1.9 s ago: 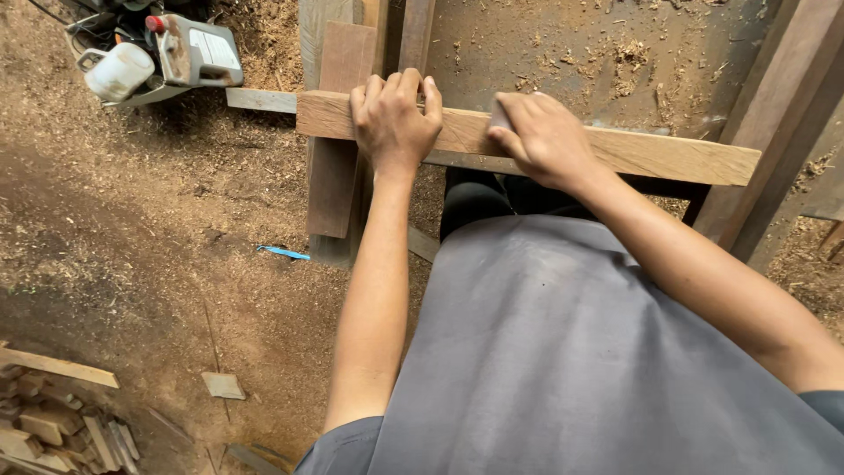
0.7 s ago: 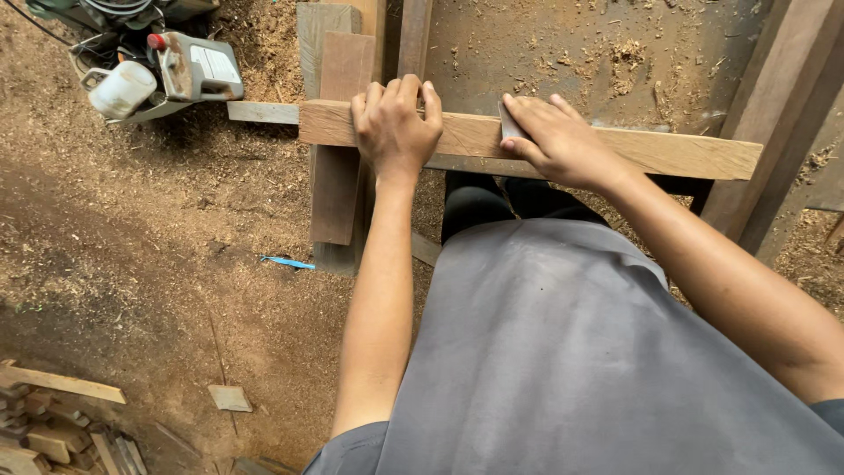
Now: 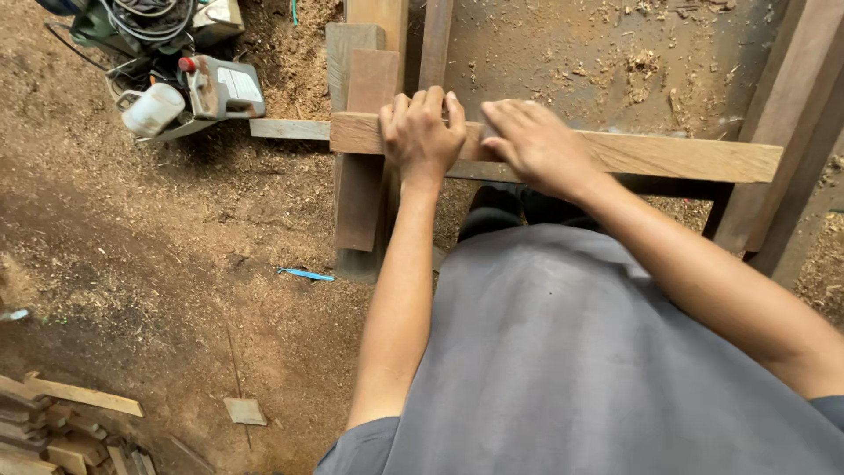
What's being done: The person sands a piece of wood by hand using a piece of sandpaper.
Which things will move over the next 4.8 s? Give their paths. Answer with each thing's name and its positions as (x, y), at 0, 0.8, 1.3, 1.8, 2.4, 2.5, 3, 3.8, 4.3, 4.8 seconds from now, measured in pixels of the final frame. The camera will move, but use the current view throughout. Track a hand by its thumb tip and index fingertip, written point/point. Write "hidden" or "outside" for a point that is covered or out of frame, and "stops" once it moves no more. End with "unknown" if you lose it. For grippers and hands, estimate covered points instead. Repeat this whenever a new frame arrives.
dark piece of sandpaper: (489, 129) (536, 137) (563, 147) (552, 135) (644, 145) (587, 142) (593, 141) (596, 139) (596, 140) (573, 139)
left hand: (448, 93)/(441, 104) (457, 100)/(444, 110) (455, 101)/(443, 108) (454, 97)/(442, 107) (528, 147)/(511, 101) (525, 135)/(512, 105) (469, 102)/(464, 96) (447, 80)/(440, 79) (450, 73)/(441, 71) (454, 72)/(446, 69)
right hand: (491, 139)/(491, 99) (535, 137)/(544, 105) (541, 166)/(564, 111) (538, 163)/(544, 159) (621, 151)/(623, 157) (569, 158)/(573, 161) (565, 165)/(572, 159) (592, 160)/(590, 156) (584, 173)/(588, 154) (556, 168)/(554, 154)

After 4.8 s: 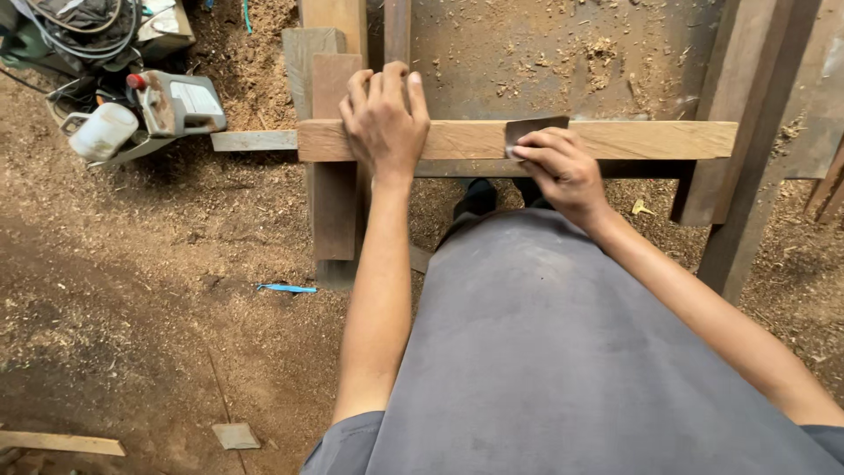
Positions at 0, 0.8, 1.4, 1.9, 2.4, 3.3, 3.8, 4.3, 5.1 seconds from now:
dark piece of sandpaper: (533, 133) (508, 133) (500, 135) (525, 132) (464, 129) (537, 120) (583, 123) (627, 122) (610, 131)
left hand: (413, 73)/(405, 70) (412, 76)/(400, 70) (412, 77)/(400, 71) (412, 77)/(403, 73) (397, 68)/(394, 69) (494, 90)/(487, 80) (510, 96)/(489, 95) (533, 106)/(514, 96) (529, 94)/(513, 87)
right hand: (519, 162)/(515, 149) (489, 158)/(497, 154) (487, 160)/(492, 154) (510, 158)/(513, 156) (467, 159)/(471, 153) (531, 152)/(532, 145) (578, 147)/(583, 143) (618, 147)/(622, 142) (592, 163)/(594, 147)

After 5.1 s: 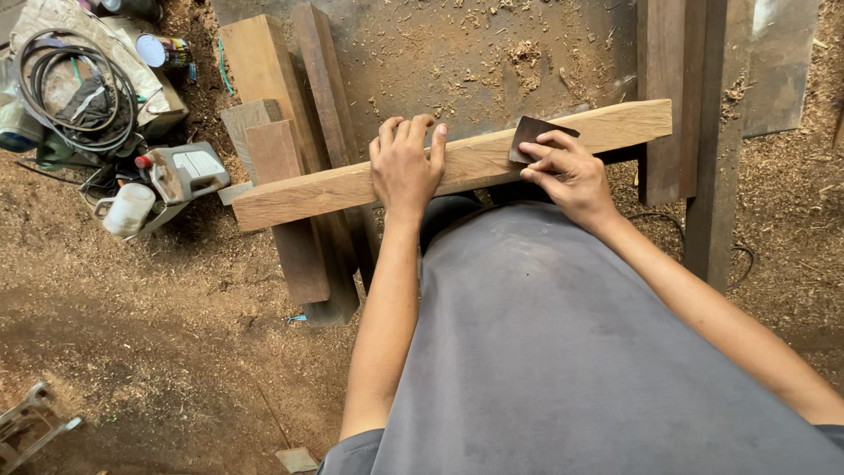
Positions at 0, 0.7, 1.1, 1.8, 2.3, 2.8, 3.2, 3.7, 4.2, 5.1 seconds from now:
long light wooden plank: (455, 162) (454, 162) (453, 163) (448, 165) (449, 162) (457, 160) (451, 161) (445, 170) stops
dark piece of sandpaper: (538, 139) (537, 131) (513, 142) (528, 145) (520, 145) (536, 138) (566, 129) (546, 146) (499, 160) (472, 159)
left hand: (442, 127)/(429, 121) (440, 125)/(427, 118) (440, 127)/(427, 124) (437, 128)/(423, 129) (437, 125)/(424, 124) (438, 125)/(424, 132) (437, 124)/(421, 133) (443, 139)/(426, 144) stops
right hand: (528, 175)/(526, 158) (525, 170)/(523, 140) (531, 163)/(522, 155) (536, 165)/(533, 158) (524, 169)/(524, 159) (542, 150)/(538, 142) (559, 139)/(555, 133) (547, 160)/(538, 157) (507, 183)/(493, 175) (502, 180)/(490, 173)

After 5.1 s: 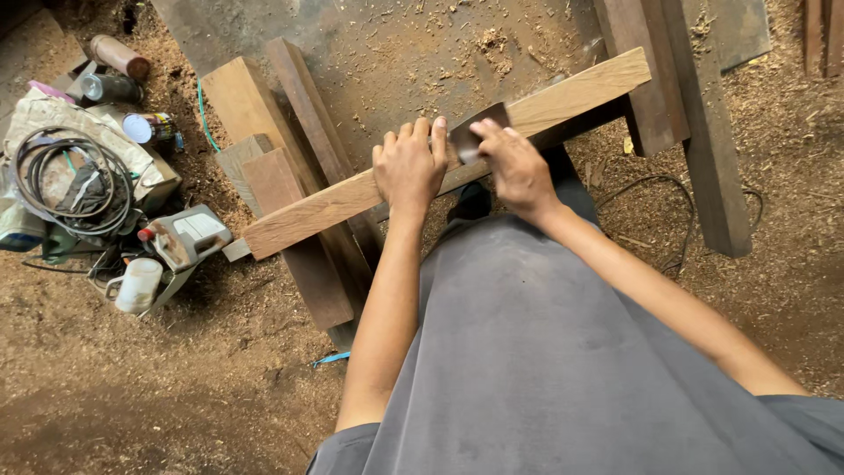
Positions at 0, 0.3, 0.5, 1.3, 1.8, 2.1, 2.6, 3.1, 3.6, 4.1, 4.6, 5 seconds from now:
long light wooden plank: (450, 152) (451, 152) (451, 151) (451, 151) (450, 150) (450, 149) (445, 148) (442, 152) (442, 156) (429, 157) (428, 152) (435, 152)
dark piece of sandpaper: (476, 133) (596, 87) (472, 144) (552, 109) (513, 126) (531, 120) (541, 112) (512, 129) (524, 120) (508, 119) (485, 99) (505, 106)
left hand: (440, 122)/(426, 136) (441, 122)/(424, 132) (441, 121)/(424, 135) (439, 123)/(423, 136) (438, 123)/(420, 135) (437, 122)/(419, 134) (436, 121)/(420, 130) (431, 124)/(419, 132) (423, 123)/(414, 129) (450, 115)/(431, 118) (457, 104)/(442, 117) (456, 105)/(442, 120)
right hand: (510, 147)/(497, 143) (595, 103)/(589, 82) (500, 159)/(487, 152) (544, 135)/(537, 124) (520, 151)/(519, 119) (532, 149)/(521, 95) (537, 141)/(538, 89) (514, 153)/(512, 105) (530, 135)/(520, 93) (525, 134)/(506, 107) (507, 117)/(496, 100) (531, 121)/(520, 113)

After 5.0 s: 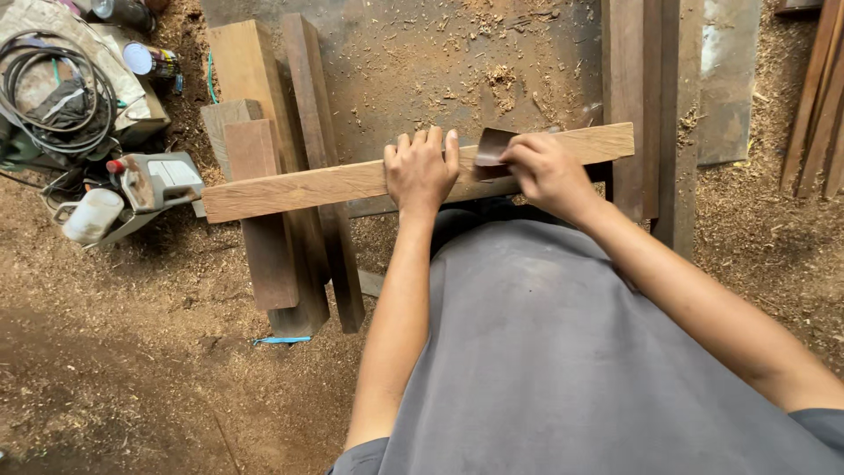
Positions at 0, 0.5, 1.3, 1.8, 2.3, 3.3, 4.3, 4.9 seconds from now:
dark piece of sandpaper: (496, 148) (490, 157) (478, 147) (484, 159) (505, 157) (516, 156) (520, 150) (507, 146)
right hand: (516, 169)/(508, 158) (501, 182)/(500, 174) (495, 171)/(491, 166) (502, 186)/(498, 179) (511, 178)/(508, 171) (525, 176)/(520, 168) (530, 164)/(530, 159) (516, 164)/(515, 156)

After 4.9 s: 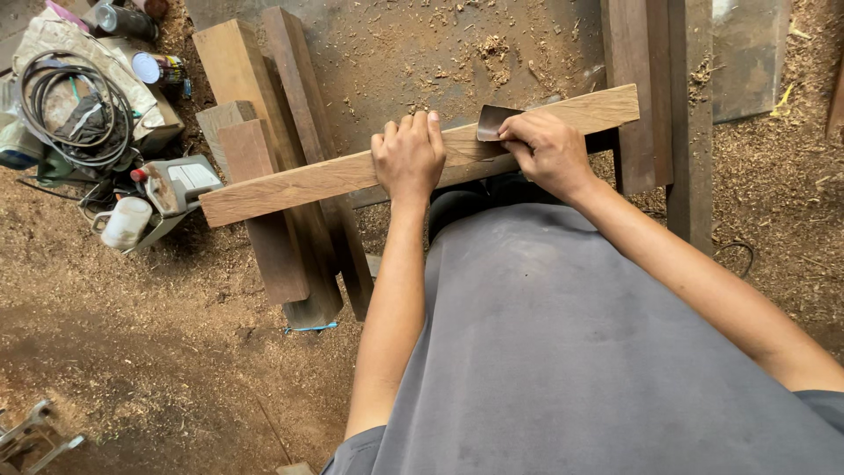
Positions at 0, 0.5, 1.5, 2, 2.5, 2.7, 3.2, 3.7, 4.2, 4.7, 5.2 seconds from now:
long light wooden plank: (422, 156) (423, 154) (428, 153) (419, 153) (415, 152) (418, 152) (413, 153) (406, 162) (418, 170) stops
dark piece of sandpaper: (497, 123) (497, 128) (507, 130) (526, 117) (526, 117) (527, 119) (572, 102) (565, 111) (538, 137) (510, 129) (414, 156)
left hand: (432, 114)/(424, 128) (433, 113)/(424, 127) (435, 113)/(426, 127) (431, 111)/(423, 125) (428, 110)/(421, 118) (429, 111)/(422, 123) (425, 112)/(418, 124) (438, 160)/(415, 142) (428, 191)/(414, 149) (417, 196)/(386, 142) (400, 196)/(354, 138)
right hand: (509, 141)/(506, 133) (509, 151)/(504, 144) (523, 146)/(522, 137) (529, 136)/(525, 128) (538, 135)/(532, 126) (544, 136)/(538, 127) (592, 114)/(587, 105) (576, 128)/(574, 118) (545, 156)/(543, 146) (521, 147)/(518, 136) (441, 164)/(422, 141)

